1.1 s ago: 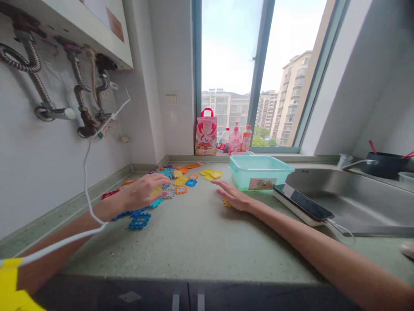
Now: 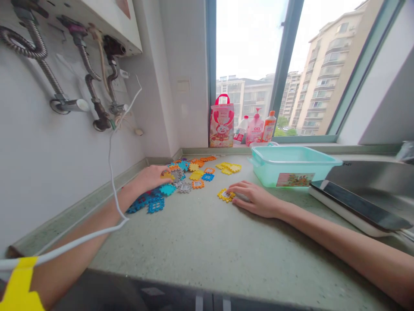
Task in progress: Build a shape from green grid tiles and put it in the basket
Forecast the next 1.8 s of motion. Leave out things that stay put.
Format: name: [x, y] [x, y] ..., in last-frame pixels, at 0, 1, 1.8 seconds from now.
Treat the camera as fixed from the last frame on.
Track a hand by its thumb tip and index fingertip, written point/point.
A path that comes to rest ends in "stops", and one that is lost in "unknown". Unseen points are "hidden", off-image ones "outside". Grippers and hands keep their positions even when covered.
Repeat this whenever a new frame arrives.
yellow grid tile: hidden [284, 291] [232, 205]
left hand: [173, 178]/[170, 174] [182, 176]/[179, 169] [183, 180]/[179, 178]
right hand: [232, 201]/[224, 195] [225, 235]/[210, 218] [233, 208]/[223, 194]

